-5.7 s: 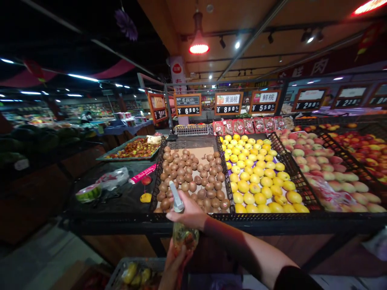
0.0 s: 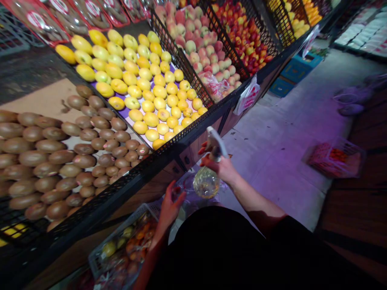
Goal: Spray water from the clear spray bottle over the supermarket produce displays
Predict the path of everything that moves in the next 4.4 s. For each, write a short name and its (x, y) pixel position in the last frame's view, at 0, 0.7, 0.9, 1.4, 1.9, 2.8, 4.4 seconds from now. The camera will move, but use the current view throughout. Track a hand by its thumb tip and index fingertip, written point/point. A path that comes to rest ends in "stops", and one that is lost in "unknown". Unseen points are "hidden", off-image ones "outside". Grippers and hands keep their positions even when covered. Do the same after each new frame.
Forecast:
clear spray bottle: (209, 175) (325, 161) (327, 159) (328, 157) (332, 165) (298, 146) (176, 101)
left hand: (184, 188)/(176, 179) (176, 156)/(162, 150) (175, 152)/(162, 147) (176, 154)/(159, 143) (178, 153)/(160, 143) (176, 155)/(159, 145) (186, 112)/(175, 115)
right hand: (199, 159)/(201, 147) (321, 148)/(332, 139) (325, 148)/(338, 138) (325, 145)/(340, 136) (330, 150)/(341, 144) (294, 131)/(297, 122) (153, 78)/(150, 72)

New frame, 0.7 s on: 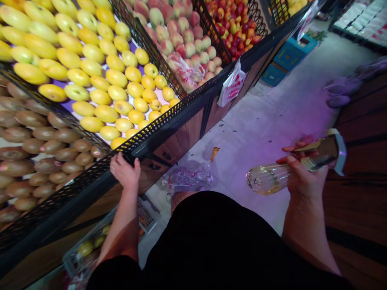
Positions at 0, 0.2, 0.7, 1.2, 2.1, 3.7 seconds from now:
clear spray bottle: (287, 172) (290, 170) (292, 167) (294, 178) (265, 152) (113, 95)
left hand: (138, 159)/(120, 153) (134, 155)/(117, 150) (138, 157)/(112, 146) (140, 156)/(113, 146) (137, 158)/(114, 148) (129, 110)/(126, 112)
right hand: (284, 158)/(298, 147) (290, 157)/(305, 145) (291, 153)/(308, 143) (293, 161)/(307, 154) (260, 136)/(266, 124) (58, 63)/(53, 52)

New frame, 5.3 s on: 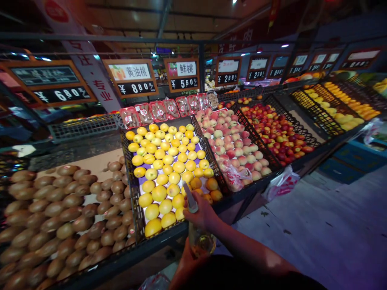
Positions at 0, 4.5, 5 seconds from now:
clear spray bottle: (199, 230) (273, 215) (319, 203)
right hand: (184, 214)/(185, 204) (257, 205)/(254, 198) (301, 183)/(298, 180)

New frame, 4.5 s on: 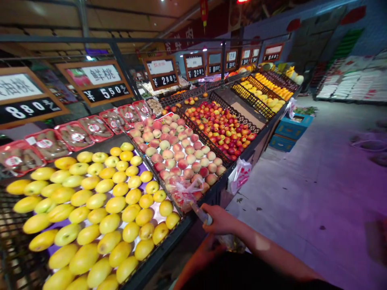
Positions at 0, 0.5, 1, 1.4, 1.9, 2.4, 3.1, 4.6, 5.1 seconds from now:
clear spray bottle: (221, 234) (259, 200) (237, 199) (219, 194) (246, 165) (247, 168) (250, 172) (274, 132) (257, 134)
right hand: (206, 228)/(203, 219) (243, 183)/(242, 180) (218, 191)/(212, 183) (202, 188)/(200, 184) (229, 159)/(227, 155) unknown

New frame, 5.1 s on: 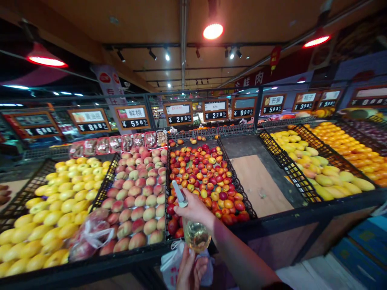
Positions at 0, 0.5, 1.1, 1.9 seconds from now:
clear spray bottle: (194, 227) (211, 204) (231, 213) (194, 260)
left hand: (198, 248)/(189, 239) (208, 222)/(205, 212) (228, 236)/(225, 220) (195, 279)/(198, 276)
right hand: (175, 210)/(175, 199) (201, 181)/(204, 176) unknown

